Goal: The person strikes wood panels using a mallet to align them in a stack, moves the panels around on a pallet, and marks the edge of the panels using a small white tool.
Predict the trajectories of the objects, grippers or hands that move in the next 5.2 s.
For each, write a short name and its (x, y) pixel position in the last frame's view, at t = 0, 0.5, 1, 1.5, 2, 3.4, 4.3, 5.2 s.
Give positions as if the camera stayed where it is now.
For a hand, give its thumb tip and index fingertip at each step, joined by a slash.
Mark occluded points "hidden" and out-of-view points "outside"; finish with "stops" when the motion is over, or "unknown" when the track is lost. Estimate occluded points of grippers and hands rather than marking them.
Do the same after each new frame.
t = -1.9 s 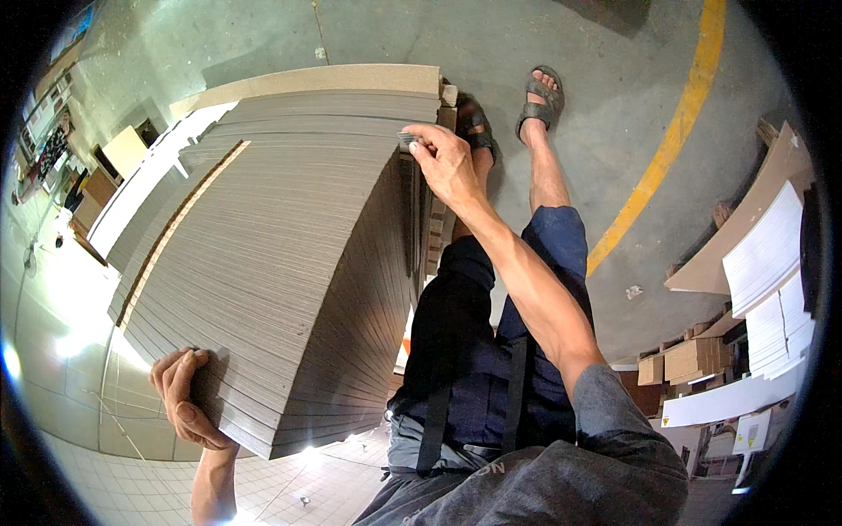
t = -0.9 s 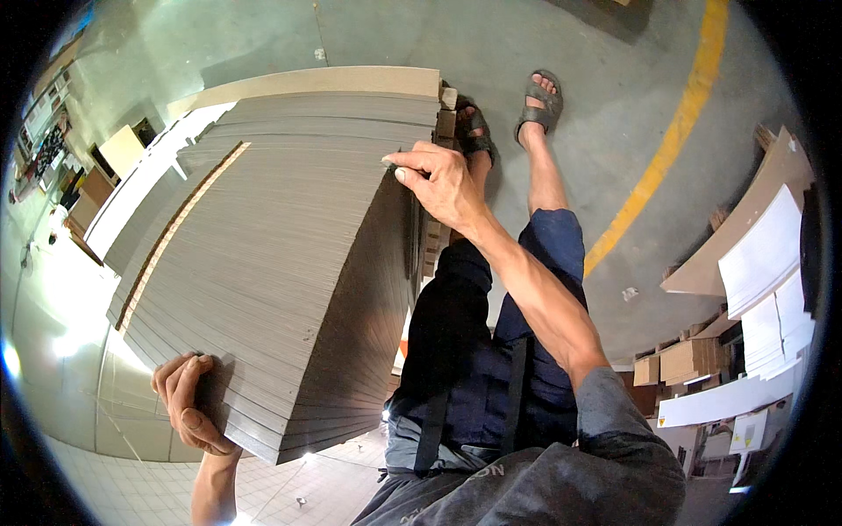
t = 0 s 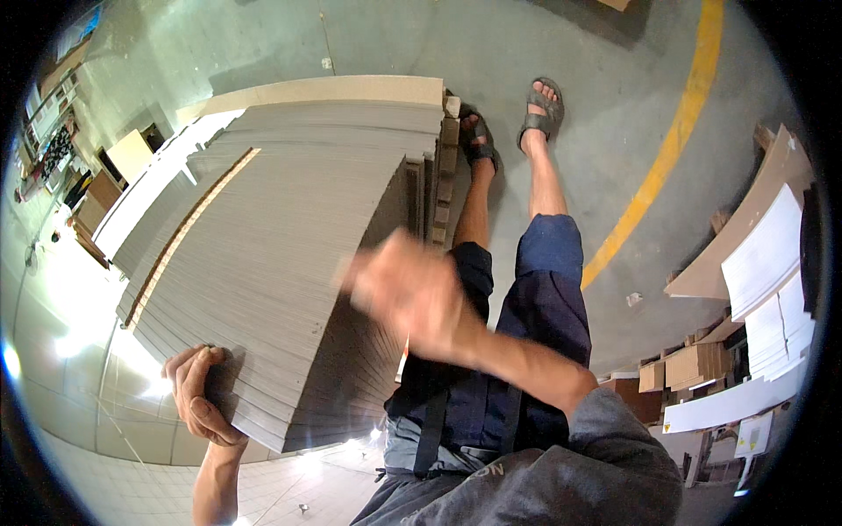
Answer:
small flat whitish-grey edge tool: (401, 166) (414, 150) (405, 160) (406, 157) (392, 201) hidden hidden (418, 190)
right hand: (365, 289)/(355, 268) (418, 159)/(419, 141) (411, 172)/(406, 158) (409, 169)/(406, 152) (399, 222)/(393, 211) (297, 417)/(275, 408) (306, 402)/(284, 394) (421, 178)/(423, 163)

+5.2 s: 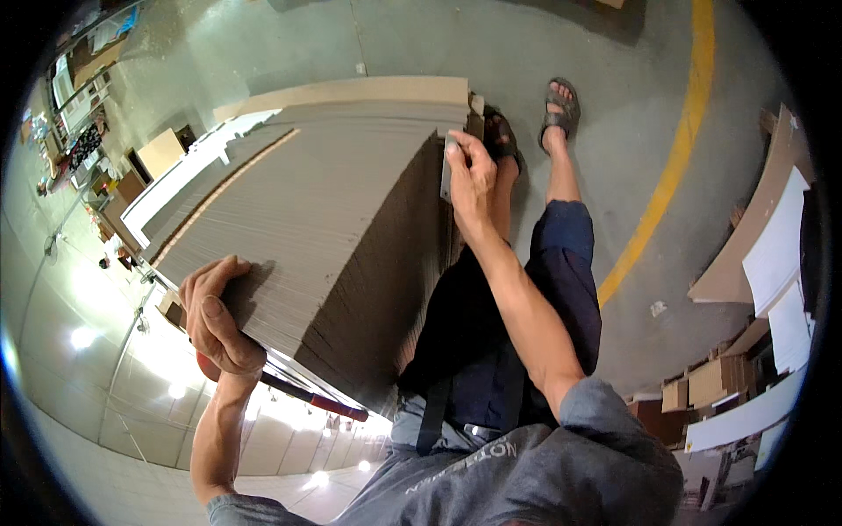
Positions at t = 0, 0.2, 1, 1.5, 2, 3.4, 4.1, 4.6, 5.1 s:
small flat whitish-grey edge tool: (447, 164) (450, 160) (431, 139) (395, 202) (442, 135) (427, 145) (428, 142) (392, 194) (383, 202)
right hand: (450, 152)/(452, 141) (453, 152)/(456, 137) (437, 147)/(433, 133) (416, 191)/(407, 177) (451, 138)/(444, 129) (436, 146)/(426, 138) (434, 149)/(425, 137) (400, 203)/(387, 190) (391, 213)/(375, 190)

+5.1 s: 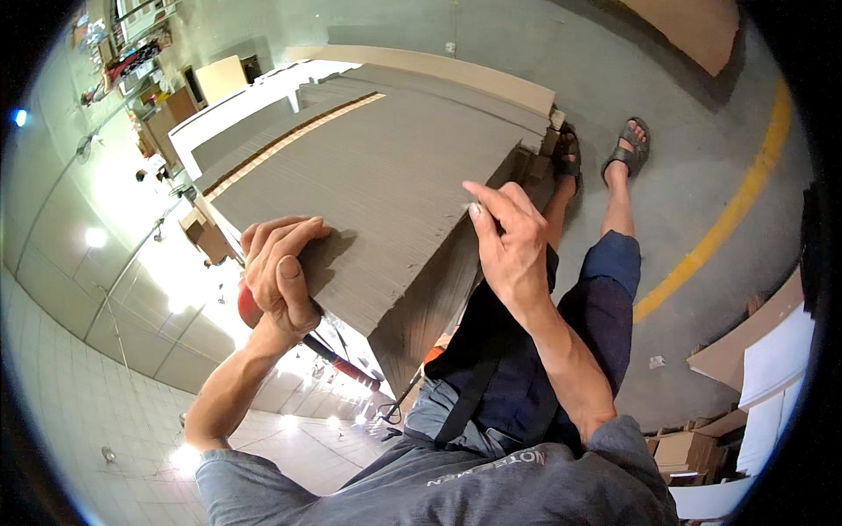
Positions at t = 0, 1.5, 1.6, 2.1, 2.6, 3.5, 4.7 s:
small flat whitish-grey edge tool: (471, 201) (513, 153) (510, 159) (530, 124) (526, 130) (514, 146) (520, 136)
left hand: (295, 257)/(317, 225) (287, 269)/(310, 227) (296, 268)/(314, 226) (276, 271)/(303, 233) (285, 269)/(306, 235) stops
right hand: (476, 213)/(466, 187) (506, 165)/(505, 153) (514, 166)/(509, 157) (527, 130)/(526, 123) (530, 139)/(527, 121) (520, 150)/(514, 138) (521, 150)/(514, 137)

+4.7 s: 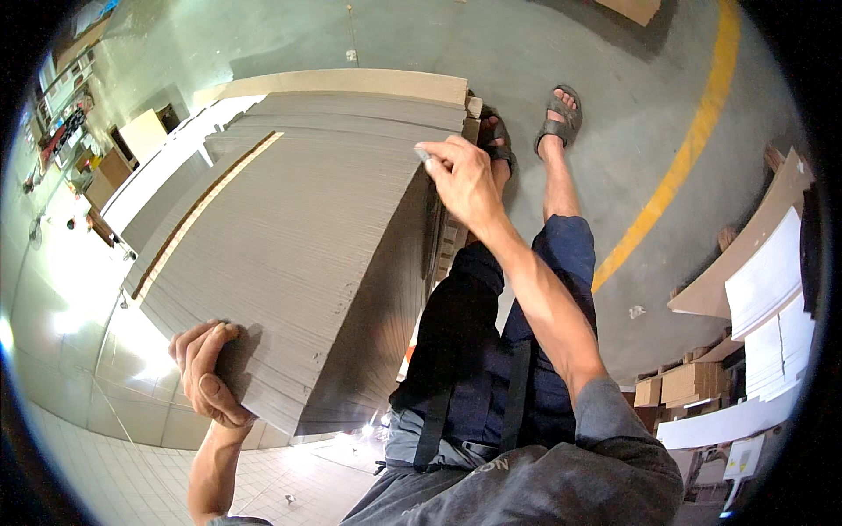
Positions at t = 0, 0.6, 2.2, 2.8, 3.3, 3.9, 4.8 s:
small flat whitish-grey edge tool: (422, 154) (421, 169) (321, 370) (309, 374) (447, 155) (390, 204) (420, 147)
left hand: (213, 381)/(230, 333) (212, 371)/(228, 329) (215, 358)/(225, 325) (211, 366)/(224, 323) (222, 376)/(224, 332) (211, 380)/(229, 335) (214, 376)/(234, 336)
right hand: (427, 169)/(416, 156) (426, 179)/(421, 162) (331, 385)/(323, 353) (329, 376)/(317, 353) (449, 152)/(454, 141) (408, 198)/(401, 182) (427, 152)/(424, 143)

